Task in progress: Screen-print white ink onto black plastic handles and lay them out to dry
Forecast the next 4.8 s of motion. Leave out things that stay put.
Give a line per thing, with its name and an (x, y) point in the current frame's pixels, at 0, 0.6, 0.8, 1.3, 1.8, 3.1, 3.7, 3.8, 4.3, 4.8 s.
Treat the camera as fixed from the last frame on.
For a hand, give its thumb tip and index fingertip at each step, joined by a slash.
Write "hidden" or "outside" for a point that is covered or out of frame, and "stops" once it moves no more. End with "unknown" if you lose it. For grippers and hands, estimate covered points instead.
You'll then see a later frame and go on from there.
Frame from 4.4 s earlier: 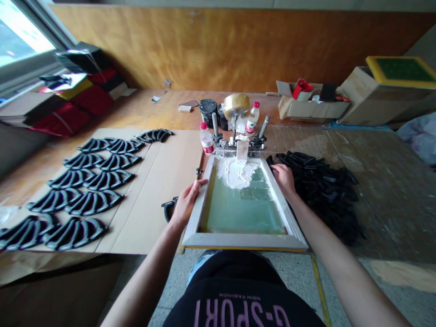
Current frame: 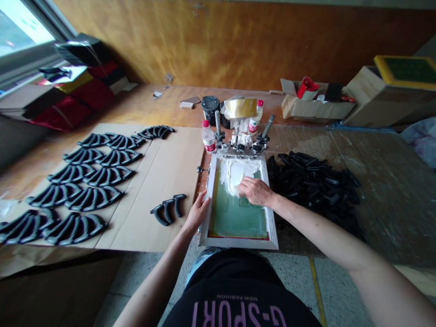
screen-printing frame with yellow edge: (238, 201) (241, 201) (245, 198) (255, 161) (255, 161) (242, 202) (239, 200) (238, 200) (240, 201) (263, 153)
small wooden squeegee: (240, 190) (242, 168) (247, 144) (247, 144) (247, 144) (247, 144) (240, 187) (242, 192) (241, 169) (244, 136)
black plastic handle: hidden hidden hidden (237, 182) (149, 226) (150, 222) stops
black plastic handle: hidden hidden hidden hidden (280, 177) hidden hidden hidden hidden (241, 184)
left hand: (211, 197)/(210, 191) (208, 194)/(207, 187) (195, 180)/(205, 180) (222, 184)/(227, 185) (154, 220)/(159, 232) (200, 190)/(207, 188) (210, 200)/(208, 193) (211, 200)/(208, 193) (209, 199)/(207, 190) (188, 152)/(203, 150)
right hand: (246, 189)/(242, 191) (240, 173)/(235, 163) (261, 149)/(259, 138) (240, 192)/(239, 189) (283, 178)/(277, 176) (273, 174)/(271, 169) (246, 186)/(242, 189) (247, 190)/(244, 193) (240, 175)/(236, 166) (255, 179)/(256, 172)

